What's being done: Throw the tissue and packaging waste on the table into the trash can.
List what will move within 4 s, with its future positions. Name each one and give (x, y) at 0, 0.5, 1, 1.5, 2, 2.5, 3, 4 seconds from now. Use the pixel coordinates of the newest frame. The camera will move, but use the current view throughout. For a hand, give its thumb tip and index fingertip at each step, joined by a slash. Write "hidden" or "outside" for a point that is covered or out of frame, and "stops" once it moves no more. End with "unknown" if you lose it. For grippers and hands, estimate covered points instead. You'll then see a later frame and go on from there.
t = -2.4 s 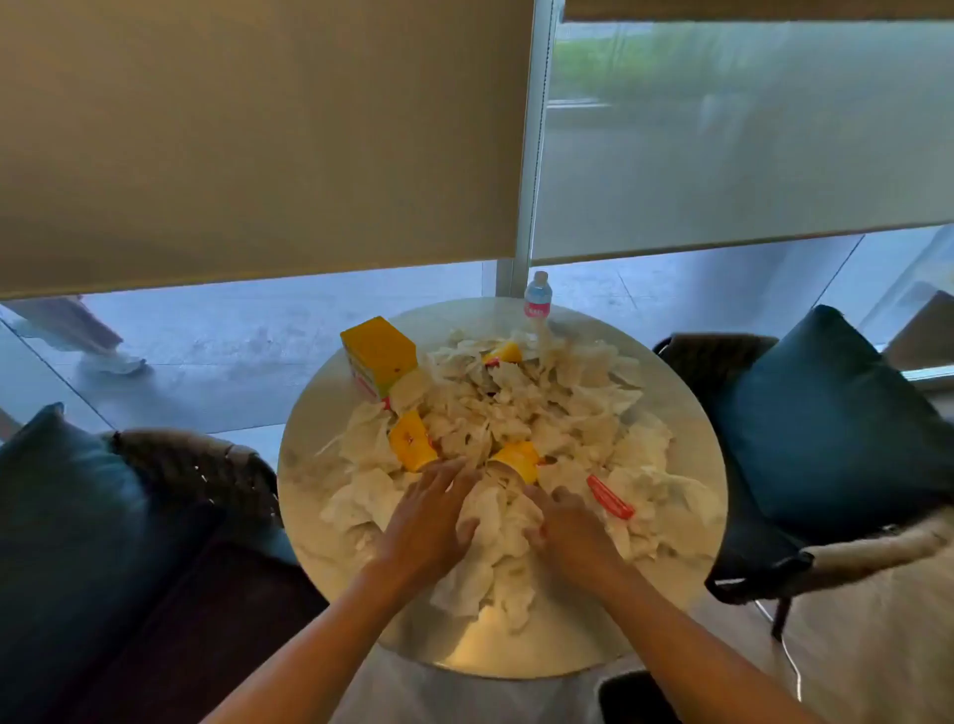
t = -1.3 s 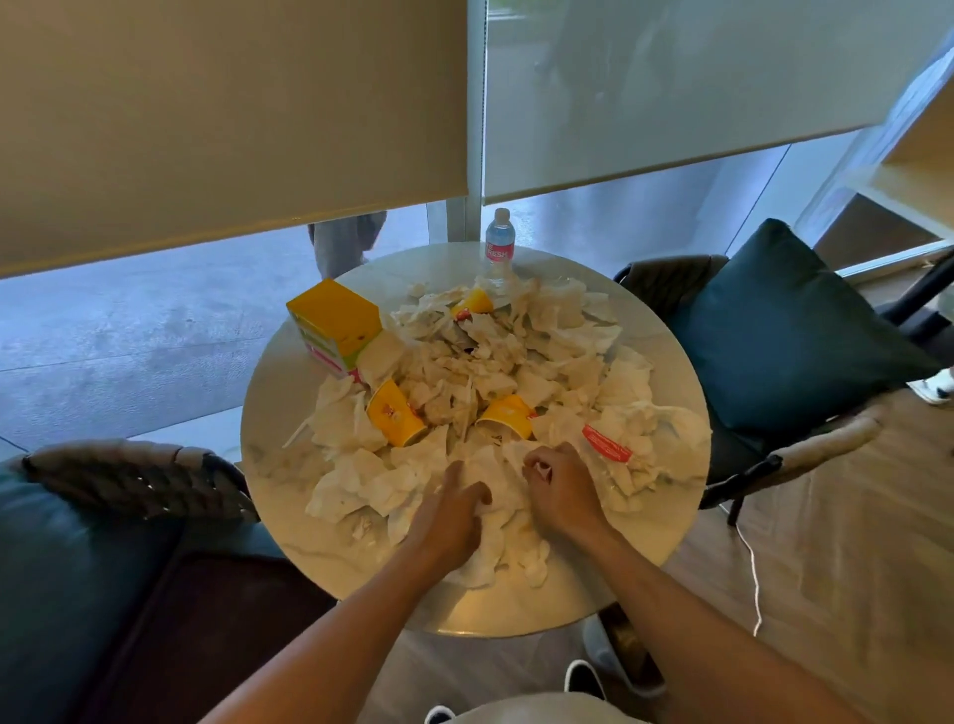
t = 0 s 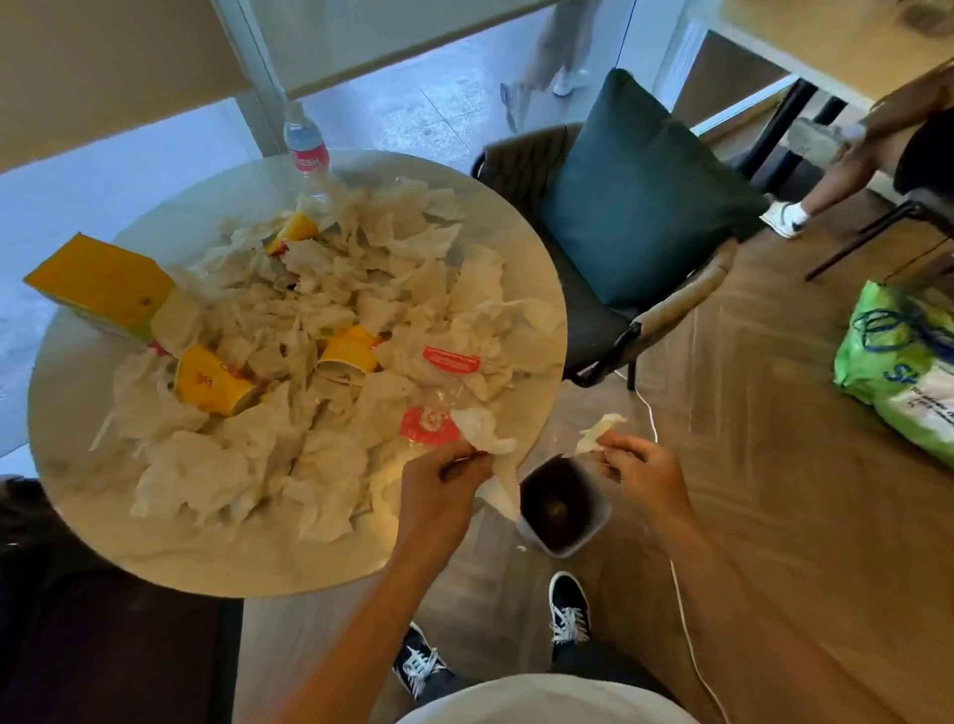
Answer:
large white tissue: (489, 451) (606, 473) (592, 482) (563, 488) hidden hidden hidden hidden
small white tissue scrap: (598, 433) (617, 484) (586, 497) hidden hidden hidden hidden hidden
crumpled white tissue: (331, 500) (331, 500) (331, 500) (331, 500) (331, 500) (331, 500) (331, 499) (551, 488)
small white tissue scrap: hidden (394, 493) (394, 493) (394, 493) (394, 493) (394, 493) (402, 478) (619, 489)
left hand: (492, 459)/(499, 443) (592, 500)/(607, 478) (583, 504)/(599, 478) (567, 510)/(570, 496) (543, 549)/(549, 524) (404, 571)/(407, 547) (333, 526)/(305, 489) (551, 513)/(557, 503)
right hand: (604, 452)/(596, 438) (624, 511)/(611, 494) (602, 504)/(593, 502) (623, 524)/(615, 520) (573, 484)/(564, 478) (418, 496)/(415, 471) (401, 485)/(396, 478) (622, 494)/(617, 490)

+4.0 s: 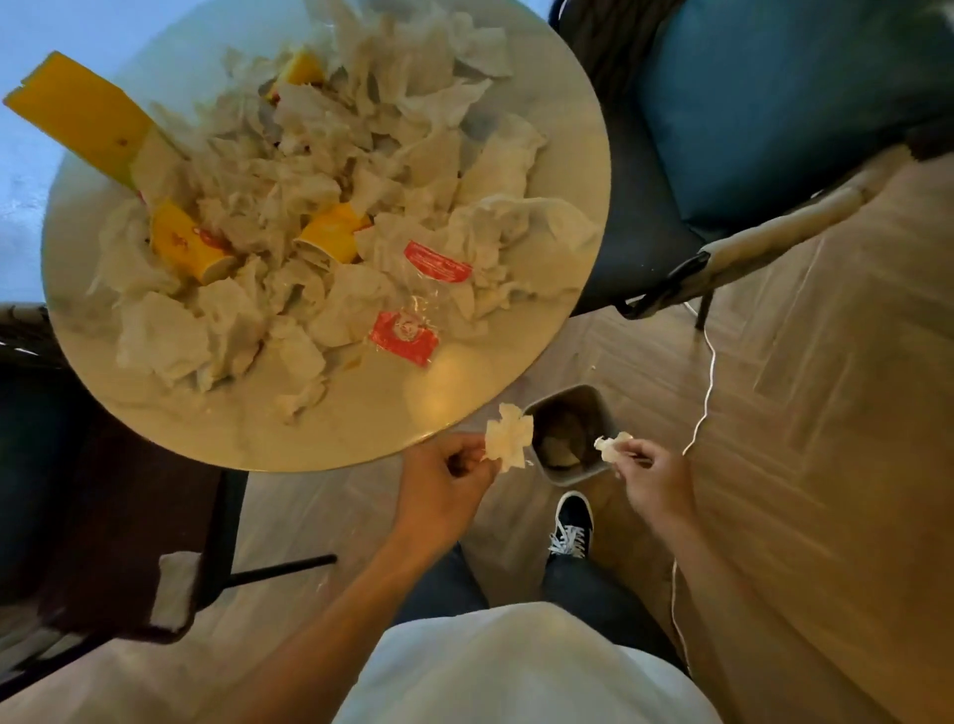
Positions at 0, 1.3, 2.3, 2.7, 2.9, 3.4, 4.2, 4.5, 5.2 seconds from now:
torn white tissue: (295, 348) (295, 348) (295, 348) (311, 349) (309, 348) (256, 326) (584, 431) (597, 451) (583, 437)
clear and red plastic wrapper: (420, 302) (420, 302) (420, 302) (407, 313) (412, 320) (399, 312) (650, 419) (625, 453) (569, 425)
left hand: (499, 463)/(505, 455) (579, 447)/(578, 445) (304, 387)/(303, 370) (302, 360)/(292, 333) (287, 350)/(279, 328) (240, 347)/(217, 319) (576, 446)/(564, 443) (585, 453)/(590, 451) (575, 446)/(578, 429)
right hand: (611, 453)/(608, 447) (626, 450)/(619, 437) (417, 321)/(451, 314) (427, 321)/(453, 309) (420, 326)/(441, 313) (397, 307)/(420, 288) (680, 422)/(682, 418) (652, 451)/(652, 449) (599, 466)/(600, 462)

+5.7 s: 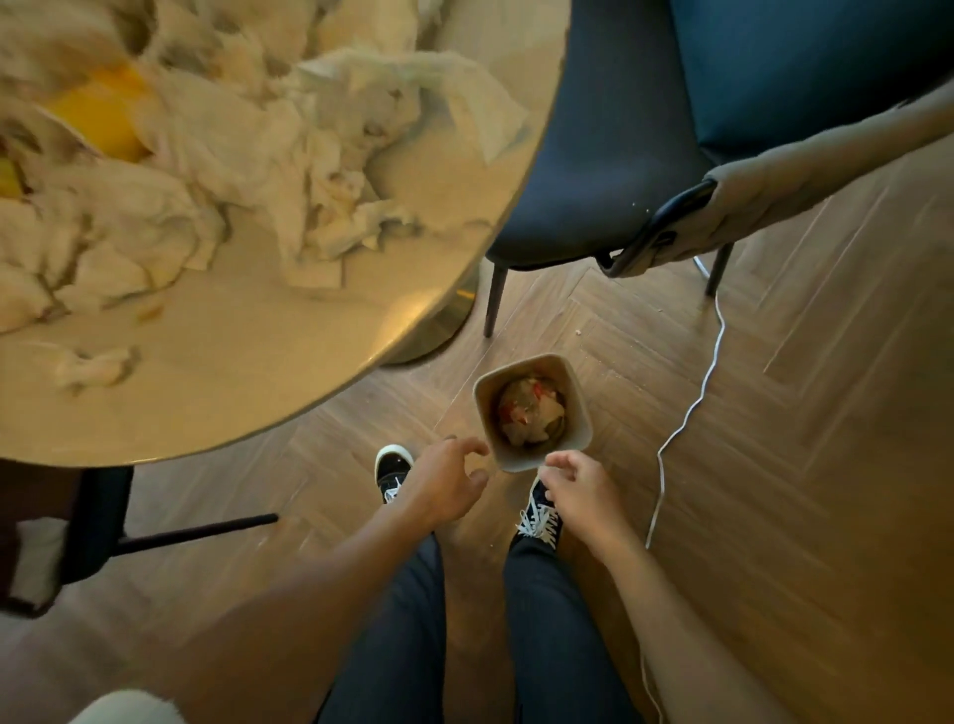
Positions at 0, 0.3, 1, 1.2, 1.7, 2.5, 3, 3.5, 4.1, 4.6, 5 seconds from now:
small white tissue scrap: (92, 367) (92, 367) (96, 365) (79, 344) (196, 304) (461, 403) (600, 472) (573, 423) hidden hidden hidden
wide white tissue: (134, 231) (134, 231) (134, 231) (134, 231) (146, 214) (167, 233) (517, 447) (529, 438) (542, 396) hidden hidden
left hand: (486, 470)/(490, 446) (427, 509)/(436, 478) (87, 372)/(94, 351) (62, 356)/(66, 345) (87, 244)/(91, 205) (56, 258)/(66, 235) (477, 453)/(484, 433) (516, 431)/(515, 428) (518, 441)/(520, 429) (429, 451)/(443, 434) (240, 406)/(254, 389)
right hand: (540, 468)/(541, 458) (498, 457)/(499, 446) (126, 382)/(140, 379) (64, 351)/(75, 344) (186, 299)/(182, 295) (454, 397)/(449, 389) (593, 479)/(592, 468) (575, 429)/(570, 418) (576, 436)/(576, 419) (505, 388)/(497, 373) (332, 238)/(359, 223)

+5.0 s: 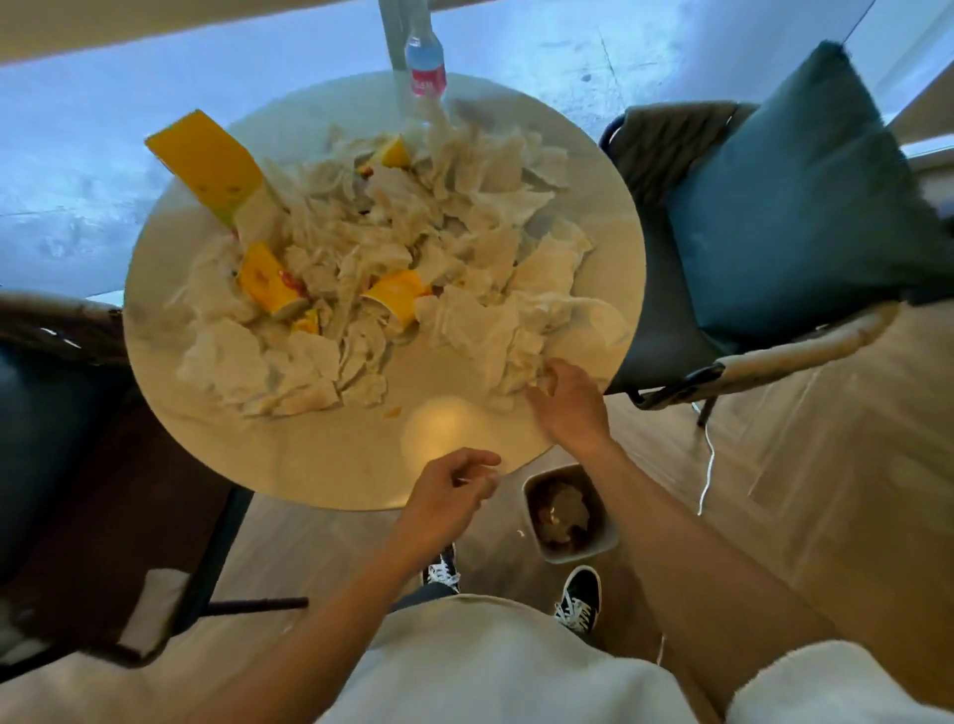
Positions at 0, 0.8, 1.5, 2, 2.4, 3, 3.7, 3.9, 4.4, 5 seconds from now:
small crumpled white tissue: (529, 376) (460, 406) (415, 415) (535, 482) (592, 539) (576, 526) hidden hidden hidden hidden
small white tissue scrap: hidden hidden (456, 376) (639, 440) (646, 538) hidden hidden hidden hidden hidden
small crumpled white tissue: hidden hidden hidden hidden hidden hidden hidden hidden (504, 372) (418, 374)
left hand: (494, 477)/(504, 467) (447, 418)/(453, 397) (405, 409)/(409, 412) (540, 472)/(537, 463) (598, 528)/(599, 530) (574, 518)/(573, 513) (588, 510)/(594, 501) (571, 487)/(579, 476) (463, 399)/(472, 386) (421, 376)/(429, 371)
right hand: (528, 384)/(535, 374) (448, 418)/(442, 420) (466, 361)/(463, 367) (644, 449)/(651, 433) (655, 547)/(649, 537) (613, 535)/(609, 527) (622, 485)/(618, 475) (599, 423)/(596, 413) (507, 366)/(509, 377) (510, 329)/(536, 306)

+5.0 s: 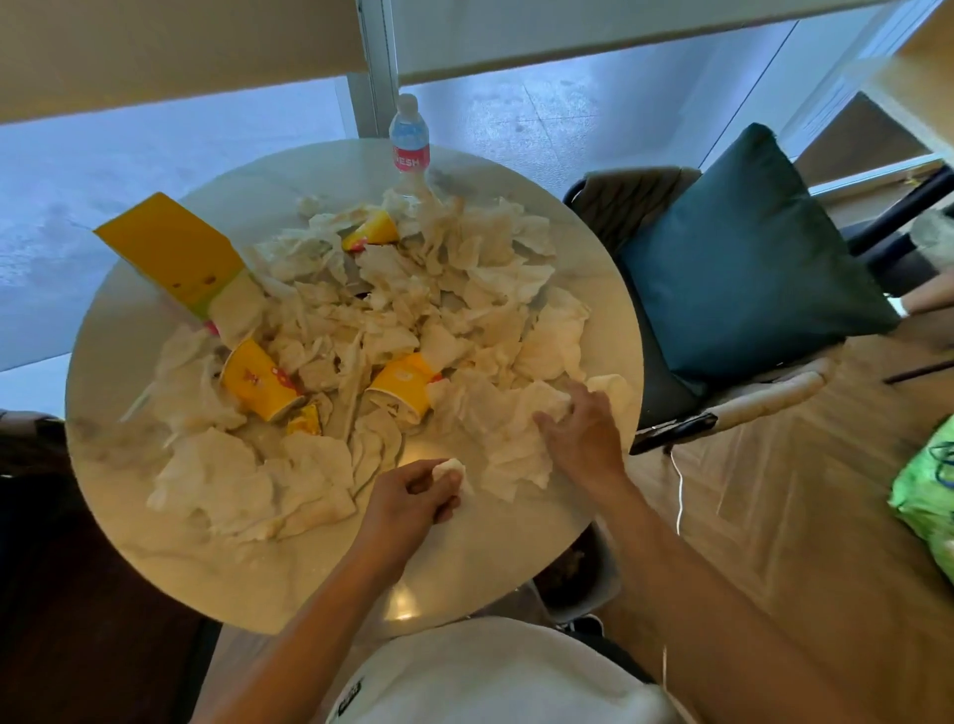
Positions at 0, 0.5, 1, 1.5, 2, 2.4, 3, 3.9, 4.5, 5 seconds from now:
small crumpled white tissue: (450, 473) (484, 489) (626, 547) (615, 593) (586, 563) hidden hidden hidden hidden hidden
crumpled white tissue: (547, 402) (569, 376) (675, 517) (639, 587) hidden hidden hidden hidden hidden hidden
long twisted white tissue: (611, 396) (611, 396) (611, 396) (611, 396) (611, 396) (611, 396) (611, 396) (480, 482) (429, 501) (555, 542)
torn white tissue: hidden hidden hidden hidden hidden hidden hidden (503, 410) (498, 411) (646, 483)
left hand: (455, 477)/(460, 468) (491, 487)/(497, 485) (625, 547)/(630, 539) (615, 589)/(621, 593) (588, 570)/(584, 564) (609, 568)/(606, 562) (607, 555)/(614, 544) (462, 478)/(466, 466) (400, 489)/(401, 480) (537, 522)/(529, 531)
right hand: (535, 412)/(555, 384) (596, 363)/(598, 359) (712, 519)/(713, 512) (657, 600)/(647, 587) (616, 582)/(606, 573) (645, 573)/(635, 563) (614, 421)/(616, 374) (485, 457)/(476, 434) (497, 417)/(497, 422) (675, 490)/(662, 483)

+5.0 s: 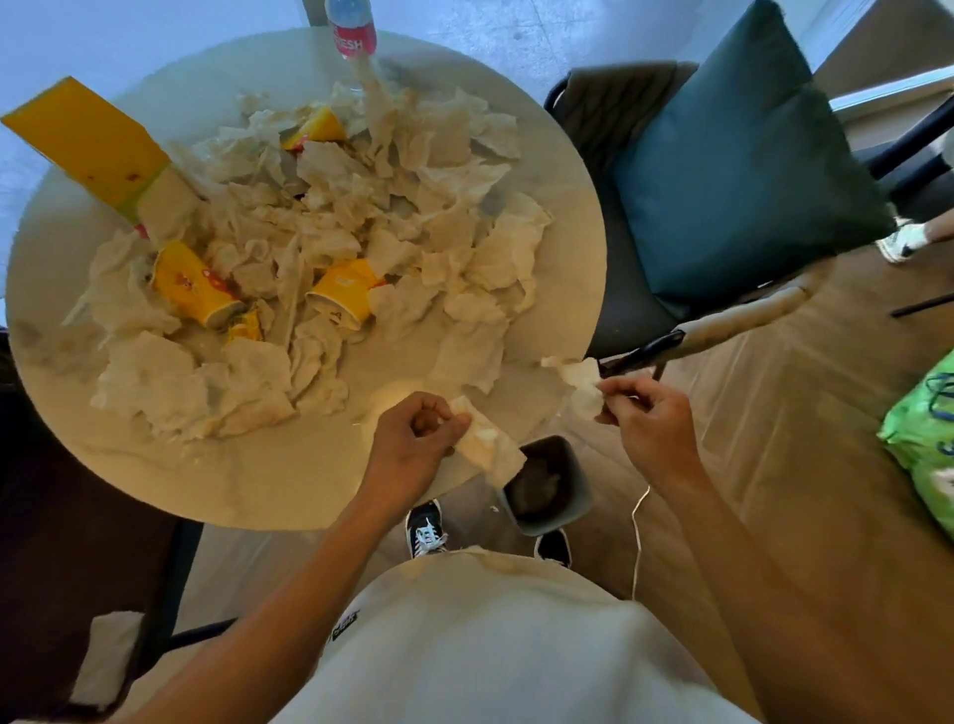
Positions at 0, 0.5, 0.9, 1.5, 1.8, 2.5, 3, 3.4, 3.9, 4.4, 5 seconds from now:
long twisted white tissue: (486, 442) (592, 487) (562, 489) (549, 460) hidden hidden hidden hidden hidden hidden hidden
torn white tissue: (578, 382) (623, 479) (573, 483) hidden hidden hidden hidden hidden hidden hidden hidden
flat white tissue: (470, 355) (470, 355) (470, 355) (470, 355) (470, 355) (470, 355) (459, 361) (454, 404) (577, 409) (618, 425) (607, 477)
crumpled white tissue: (477, 305) (477, 305) (477, 305) (477, 305) (477, 305) (477, 305) (463, 324) (480, 316) (480, 346) (466, 341) (577, 465)
left hand: (463, 419)/(452, 427) (578, 483)/(582, 480) (555, 490)/(548, 484) (547, 493)/(543, 478) (547, 496)/(547, 488) (469, 473)/(478, 459) (433, 327)/(441, 308) (451, 326)/(465, 321) (462, 345)/(475, 344) (477, 338)/(462, 334) (591, 451)/(571, 462)
right hand: (610, 390)/(596, 383) (630, 489)/(618, 480) (580, 487)/(572, 492) (584, 500)/(577, 495) (581, 483)/(572, 476) (496, 375)/(497, 350) (472, 367)/(469, 369) (502, 404)/(480, 393) (619, 417)/(599, 407) (658, 427)/(640, 425) (632, 495)/(616, 481)

